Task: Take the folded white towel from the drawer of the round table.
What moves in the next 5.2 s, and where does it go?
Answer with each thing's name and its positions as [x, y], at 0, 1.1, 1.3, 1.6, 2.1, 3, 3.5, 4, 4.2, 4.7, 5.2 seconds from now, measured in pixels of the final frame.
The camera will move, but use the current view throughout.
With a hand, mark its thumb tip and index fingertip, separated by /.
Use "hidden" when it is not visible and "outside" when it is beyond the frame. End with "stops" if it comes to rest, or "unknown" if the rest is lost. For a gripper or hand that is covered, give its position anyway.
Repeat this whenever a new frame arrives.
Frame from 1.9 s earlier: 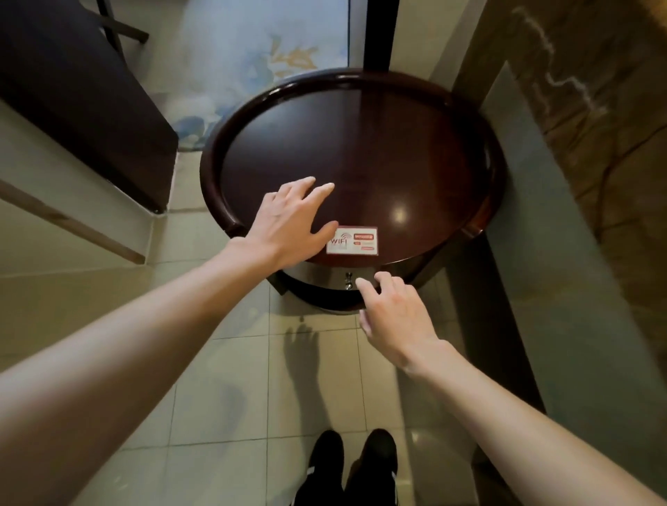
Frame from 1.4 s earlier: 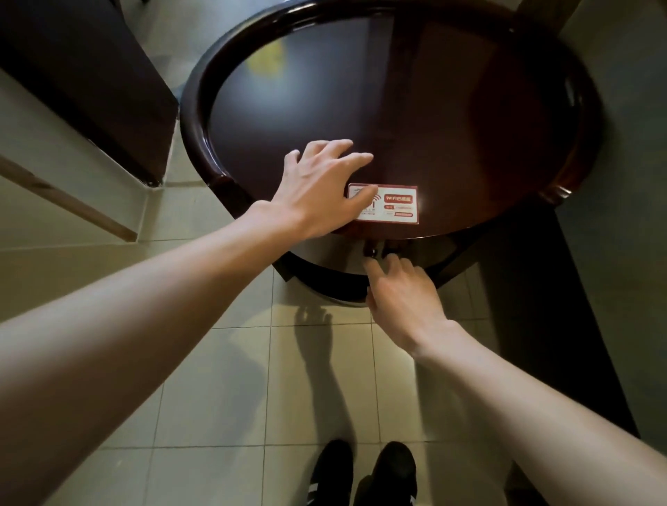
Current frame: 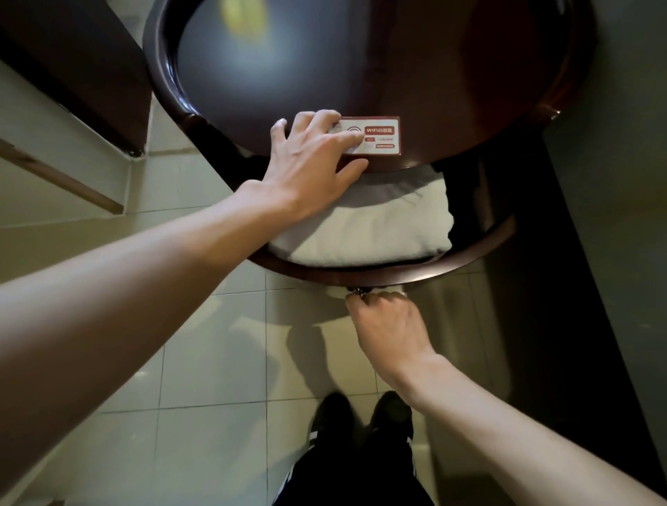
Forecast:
white towel: [373, 219] [373, 219] [373, 219] [365, 233] [362, 232] [352, 197] [355, 20] outside outside [378, 8] [374, 50]
curved dark wooden drawer: [363, 273] [357, 294] stops
left hand: [362, 157]/[359, 130] [341, 244]/[347, 215] [351, 273]/[357, 225] [347, 294]/[355, 234] [337, 290]/[354, 233] [327, 192]/[330, 151] [315, 19]/outside outside outside [347, 94]/[348, 21] [378, 101]/[378, 44]
right hand: [378, 336]/[365, 328] [369, 274]/[369, 273] [382, 267]/[372, 241] [386, 286]/[378, 241] [392, 276]/[375, 240] [386, 188]/[375, 159] [388, 52]/outside outside outside [426, 48]/[412, 27] [382, 124]/[395, 56]

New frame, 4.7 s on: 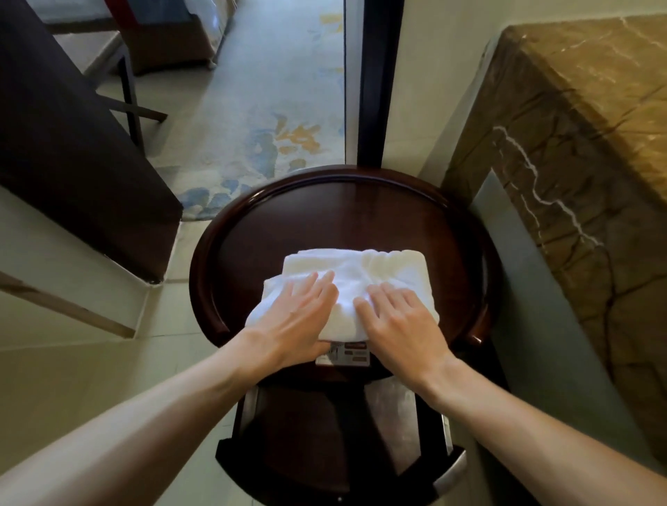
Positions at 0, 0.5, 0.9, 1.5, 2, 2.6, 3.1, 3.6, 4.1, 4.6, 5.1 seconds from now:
curved dark wooden drawer: [342, 449] [342, 449] [342, 449] [342, 449] [342, 449] [342, 449] [333, 438] [336, 408] [338, 392] [340, 383] [342, 378]
left hand: [330, 340]/[332, 289] [351, 348]/[352, 300] [353, 328]/[352, 285] [349, 342]/[350, 296] [341, 375]/[343, 319] [340, 379]/[343, 323] [338, 383]/[343, 325] [328, 382]/[343, 325] [318, 381]/[339, 326] stops
right hand: [381, 322]/[372, 307] [354, 363]/[363, 309] [354, 345]/[362, 294] [356, 355]/[364, 308] [361, 439]/[361, 392] outside/[341, 473] outside/[341, 458] [350, 456]/[346, 402] [350, 413]/[356, 363] [361, 379]/[355, 358] [359, 373]/[354, 362]

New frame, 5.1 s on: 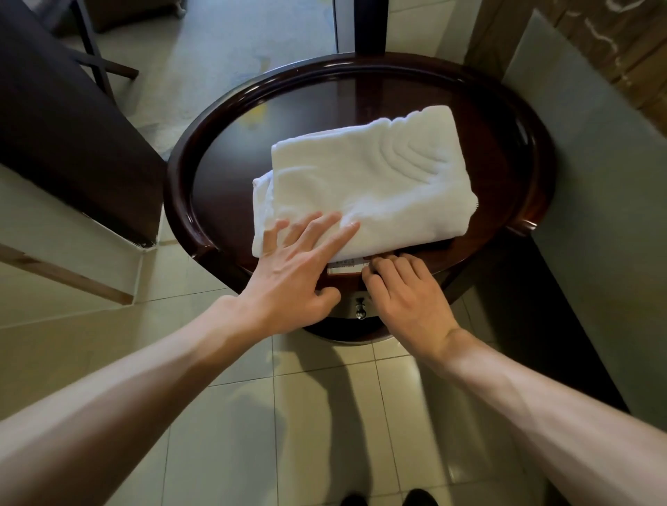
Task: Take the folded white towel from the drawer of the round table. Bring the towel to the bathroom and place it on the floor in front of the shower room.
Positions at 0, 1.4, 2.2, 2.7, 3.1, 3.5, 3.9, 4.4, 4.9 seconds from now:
white towel: [366, 187] [358, 187] [289, 87] hidden hidden hidden hidden hidden hidden
left hand: [330, 289]/[353, 220] [345, 253]/[340, 184] [196, 77]/outside unknown
right hand: [383, 280]/[375, 268] [410, 225]/[392, 190] [363, 22]/outside unknown

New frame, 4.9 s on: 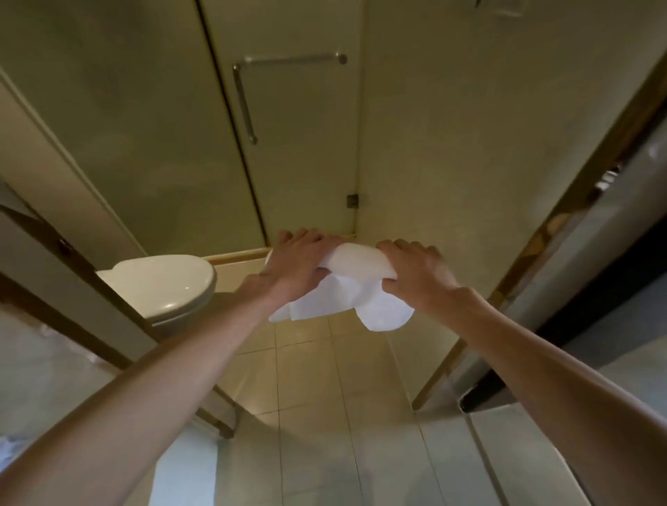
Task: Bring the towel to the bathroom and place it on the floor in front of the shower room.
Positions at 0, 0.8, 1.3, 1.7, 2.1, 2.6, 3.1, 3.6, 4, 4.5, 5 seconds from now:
white towel: [352, 282] [291, 192] [286, 160] [273, 152] [260, 142] [265, 144] [274, 154] [285, 198] [289, 233] [291, 252] [297, 268]
left hand: [327, 262]/[342, 234] [273, 182]/[278, 161] [270, 153]/[273, 137] [257, 147]/[259, 133] [246, 136]/[249, 125] [253, 140]/[254, 131] [262, 154]/[263, 146] [274, 203]/[274, 196] [281, 239]/[280, 232] [285, 261]/[282, 249] [294, 281]/[292, 266]
right hand: [387, 278]/[381, 251] [312, 183]/[307, 165] [304, 154]/[298, 142] [287, 146]/[281, 136] [274, 137]/[268, 128] [277, 141]/[273, 133] [286, 152]/[281, 144] [293, 198]/[288, 192] [299, 234]/[294, 228] [302, 257]/[297, 251] [305, 275]/[299, 267]

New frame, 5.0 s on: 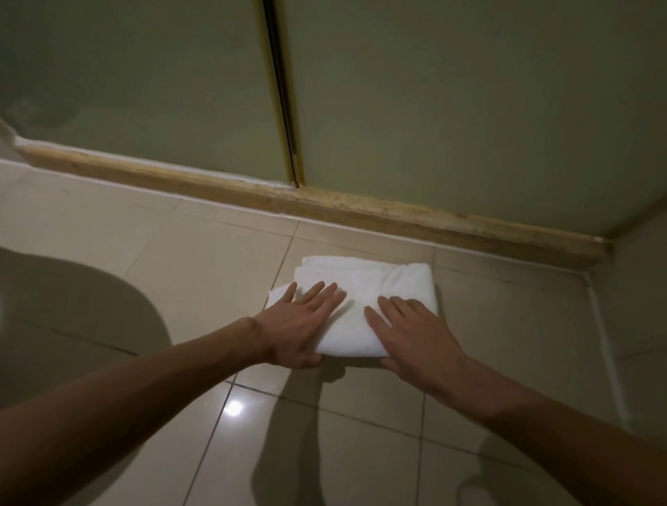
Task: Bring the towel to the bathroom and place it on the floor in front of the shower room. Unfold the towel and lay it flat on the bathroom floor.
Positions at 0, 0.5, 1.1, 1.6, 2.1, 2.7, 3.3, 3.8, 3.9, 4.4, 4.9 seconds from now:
white towel: [356, 307] [359, 322] [360, 326] [357, 321] [342, 320] [320, 290] [390, 307] [369, 325] [367, 325] [365, 328] [369, 331]
left hand: [326, 355]/[343, 288] [346, 353]/[352, 304] [366, 312]/[365, 263] [388, 273]/[381, 269] [372, 274]/[368, 233] [330, 220]/[308, 222] [295, 190]/[292, 206] [312, 235]/[290, 228] [313, 243]/[287, 218] [307, 260]/[292, 237] [295, 248]/[297, 249]
right hand: [378, 353]/[368, 306] [374, 355]/[386, 320] [411, 323]/[443, 310] [410, 296]/[413, 294] [384, 298]/[379, 277] [369, 321]/[375, 292] [417, 243]/[419, 253] [391, 287]/[396, 255] [373, 307]/[378, 273] [368, 306]/[375, 276] [349, 278]/[356, 257]

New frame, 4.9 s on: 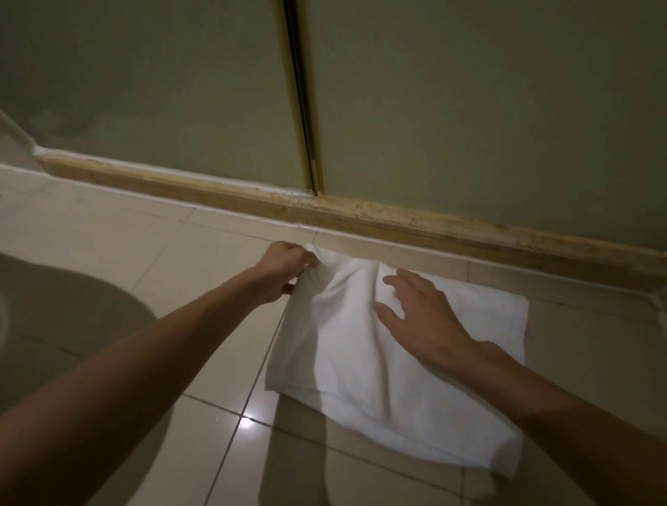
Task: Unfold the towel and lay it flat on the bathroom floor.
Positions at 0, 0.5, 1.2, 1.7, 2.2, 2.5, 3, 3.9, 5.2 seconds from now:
white towel: [396, 360] [405, 367] [416, 364] [408, 332] [404, 318] [398, 319] [395, 318] [418, 322] [408, 324]
left hand: [313, 263]/[316, 264] [358, 281]/[369, 266] [349, 291]/[371, 279] [317, 260]/[347, 233] [323, 312]/[350, 285] [352, 353]/[353, 315] [344, 314]/[316, 276] [335, 263]/[333, 256] [333, 301]/[342, 287]
right hand: [375, 300]/[382, 274] [384, 296]/[374, 282] [432, 269]/[434, 273] [496, 285]/[482, 267] [504, 324]/[478, 277] [488, 385]/[467, 337] [436, 292]/[450, 279] [473, 316]/[464, 284] [486, 305]/[483, 271]

